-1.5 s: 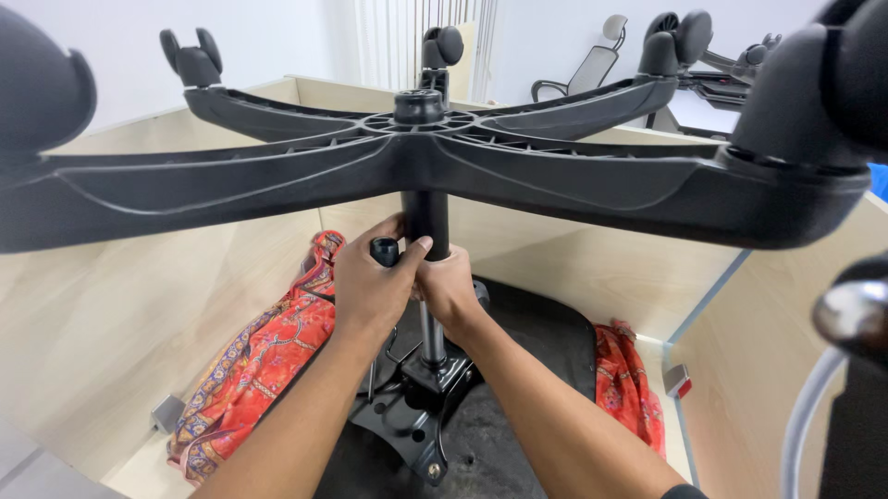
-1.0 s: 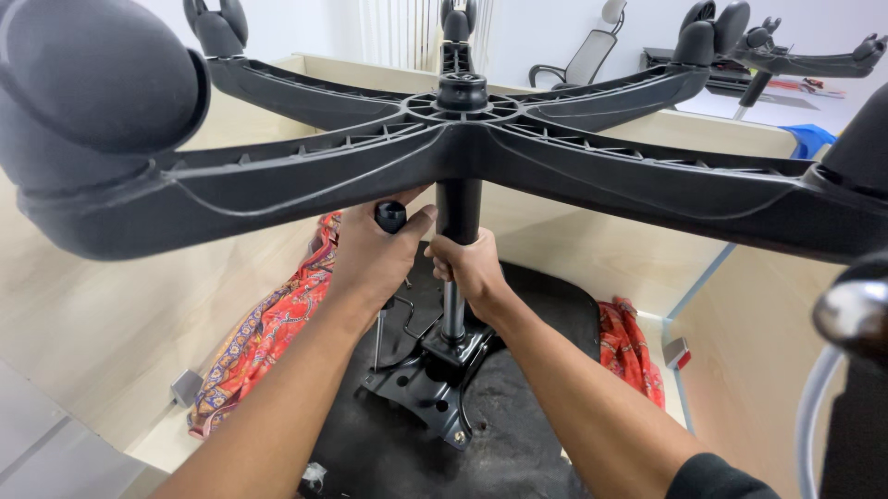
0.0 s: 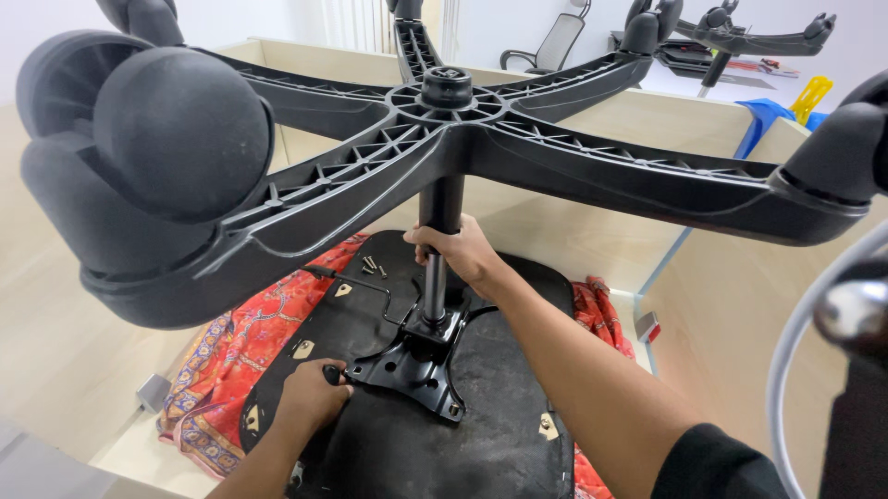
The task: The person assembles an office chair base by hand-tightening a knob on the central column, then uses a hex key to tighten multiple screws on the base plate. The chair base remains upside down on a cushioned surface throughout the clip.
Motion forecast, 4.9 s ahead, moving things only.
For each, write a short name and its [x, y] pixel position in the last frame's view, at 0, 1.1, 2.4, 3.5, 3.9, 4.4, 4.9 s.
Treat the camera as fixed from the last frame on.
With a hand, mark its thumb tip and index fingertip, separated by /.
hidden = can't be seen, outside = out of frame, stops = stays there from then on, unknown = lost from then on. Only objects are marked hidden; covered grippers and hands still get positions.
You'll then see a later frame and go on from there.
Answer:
black wheeled chair base with column and plate: [444, 147] [438, 146] [429, 157] [434, 158] [430, 154] [433, 157] [439, 151]
black-handled screwdriver: [332, 377] [318, 380] [365, 362] [357, 359] [352, 351] [342, 352] [341, 354]
silver screw: hidden [337, 378] [392, 358] [384, 355] [375, 352] [367, 357] [362, 358]
dark metal screw: [454, 410] [454, 410] [454, 410] [461, 381] [467, 376] [470, 383] [468, 384]
left hand: [349, 390]/[341, 368] [328, 383]/[320, 379] [387, 365]/[381, 361] [377, 362]/[372, 357] [366, 359]/[361, 349] [365, 365]/[360, 356] [361, 365]/[356, 357]
right hand: [410, 236]/[418, 235] [447, 357]/[455, 368] [469, 346]/[468, 343] [455, 396]/[453, 374] [459, 383]/[465, 383] [464, 390]/[465, 384] [463, 392]/[465, 383]

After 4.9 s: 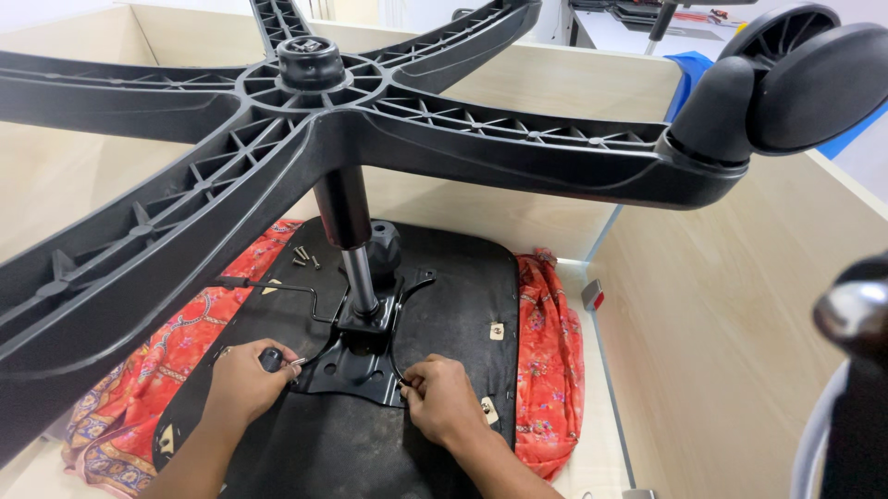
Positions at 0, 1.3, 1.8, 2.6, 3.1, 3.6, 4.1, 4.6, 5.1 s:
black-handled screwdriver: [271, 360] [334, 390] [358, 450] [361, 429] [336, 490] [333, 489] [345, 484] [340, 478] [337, 474]
silver screw: [296, 362] [371, 378] [394, 448] [408, 436] [421, 388] [420, 390] [408, 399] [402, 405] [399, 411]
dark metal screw: [405, 383] hidden [456, 354] stops
left hand: [294, 369]/[289, 360] [362, 381]/[359, 368] [388, 444]/[382, 426] [398, 432]/[391, 418] [371, 408]/[369, 401] [365, 410]/[364, 400] [380, 405]/[382, 394] [370, 398]/[370, 386] [368, 391]/[365, 380]
right hand: [403, 389]/[405, 379] [403, 388]/[407, 373] [398, 427]/[392, 422] [407, 445]/[413, 422] [419, 381]/[414, 374] [416, 388]/[410, 379] [402, 397]/[403, 385] [403, 403]/[398, 396] [399, 411]/[399, 399]

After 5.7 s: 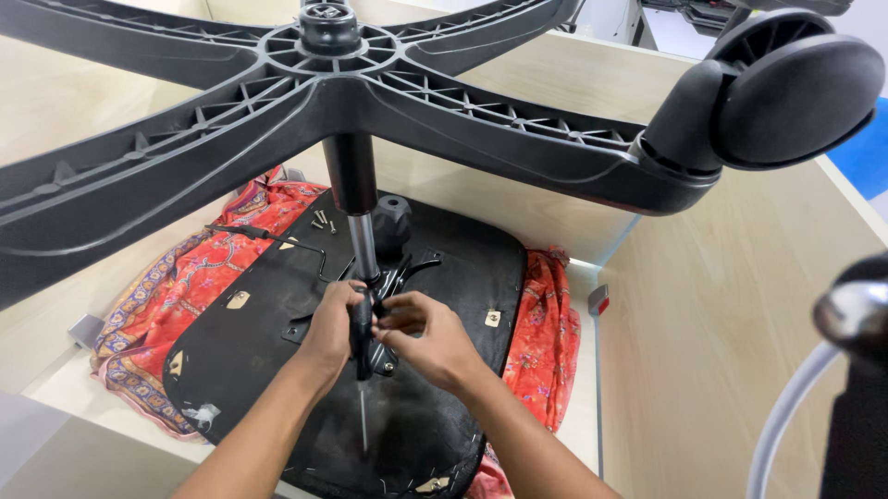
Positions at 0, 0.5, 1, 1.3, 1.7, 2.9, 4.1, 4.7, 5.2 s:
black-handled screwdriver: [362, 347] [407, 284] [401, 290] [398, 294] [391, 303] [378, 308] [387, 318] [383, 316] [382, 309]
left hand: [358, 288]/[368, 282] [380, 365]/[383, 342] [383, 367]/[382, 356] [381, 367]/[379, 355] [357, 330]/[368, 314] [386, 315]/[365, 287] [380, 311]/[380, 271] [386, 306]/[358, 232] [393, 319]/[377, 274]
right hand: [377, 331]/[383, 302] [393, 289]/[405, 228] [386, 304]/[394, 249] [386, 309]/[394, 252] [375, 320]/[383, 250] [368, 287]/[357, 263] [371, 283]/[376, 267] [368, 289]/[368, 257] [372, 295]/[364, 263]

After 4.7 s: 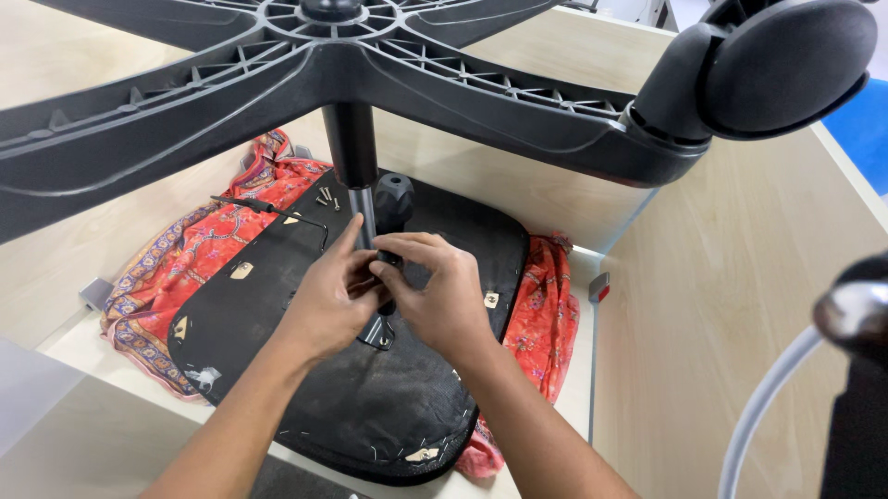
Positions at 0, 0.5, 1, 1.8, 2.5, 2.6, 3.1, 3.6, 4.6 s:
black-handled screwdriver: [386, 292] [385, 286] [381, 274] [385, 275] [387, 286] [382, 280] [386, 287] [375, 280] [365, 293]
left hand: [390, 283]/[364, 209] [396, 296]/[382, 250] [383, 296]/[371, 248] [390, 294]/[375, 251] [385, 289]/[372, 246] [384, 285]/[358, 243] [384, 293]/[377, 267] [383, 293]/[367, 259] [371, 294]/[366, 221]
right hand: [371, 264]/[373, 233] [375, 270]/[368, 239] [370, 285]/[382, 250] [367, 272]/[376, 250] [364, 280]/[392, 258] [373, 274]/[382, 250] [356, 287]/[392, 262] [354, 273]/[365, 252] [352, 271]/[352, 256]

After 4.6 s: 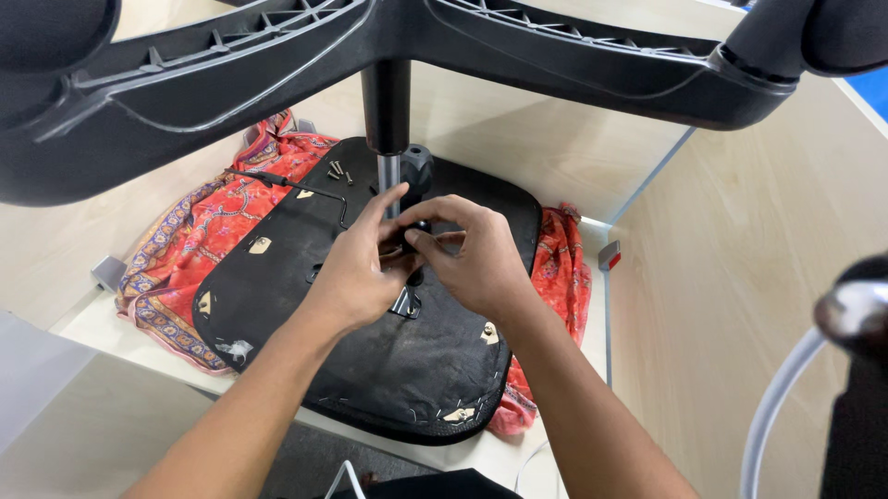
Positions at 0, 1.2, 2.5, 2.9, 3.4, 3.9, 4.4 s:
black-handled screwdriver: [415, 261] [418, 261] [428, 249] [434, 239] [423, 252] [420, 252] [427, 247]
left hand: [418, 262]/[409, 189] [422, 253]/[402, 169] [433, 268]/[412, 218] [440, 265]/[413, 219] [422, 250]/[409, 221] [421, 249]/[404, 226] [429, 259]/[412, 227]
right hand: [407, 238]/[404, 223] [400, 224]/[399, 214] [420, 239]/[418, 217] [415, 245]/[420, 218] [413, 242]/[429, 222] [408, 232]/[430, 219] [417, 240]/[429, 215]

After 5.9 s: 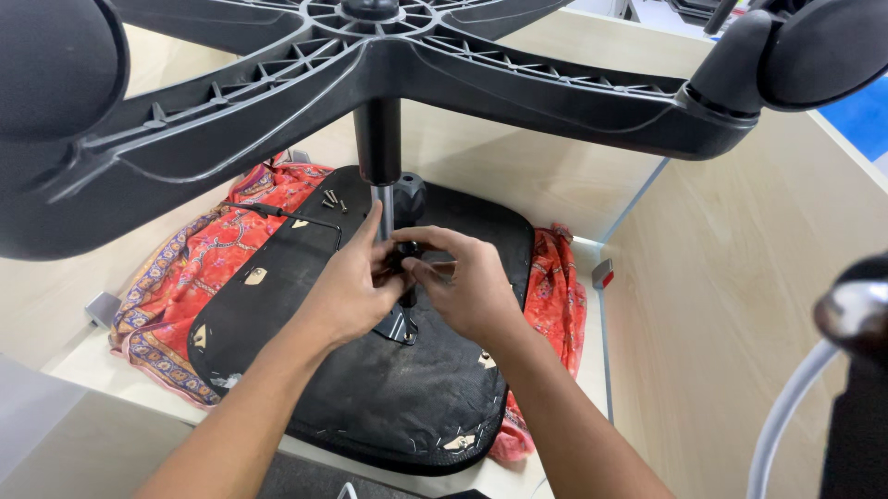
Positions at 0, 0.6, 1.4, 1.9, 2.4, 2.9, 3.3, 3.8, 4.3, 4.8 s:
left hand: [413, 271]/[385, 196] [406, 279]/[391, 261] [420, 284]/[399, 251] [410, 282]/[409, 254] [419, 284]/[403, 258] [417, 277]/[407, 221] [415, 294]/[430, 244] [426, 297]/[408, 229] [410, 277]/[402, 240] [413, 270]/[397, 237]
right hand: [399, 264]/[395, 234] [391, 261]/[404, 238] [395, 253]/[409, 238] [387, 265]/[418, 249] [385, 254]/[415, 240] [391, 260]/[391, 235] [392, 265]/[394, 246] [394, 267]/[413, 248] [387, 264]/[417, 245] [389, 257]/[424, 241]

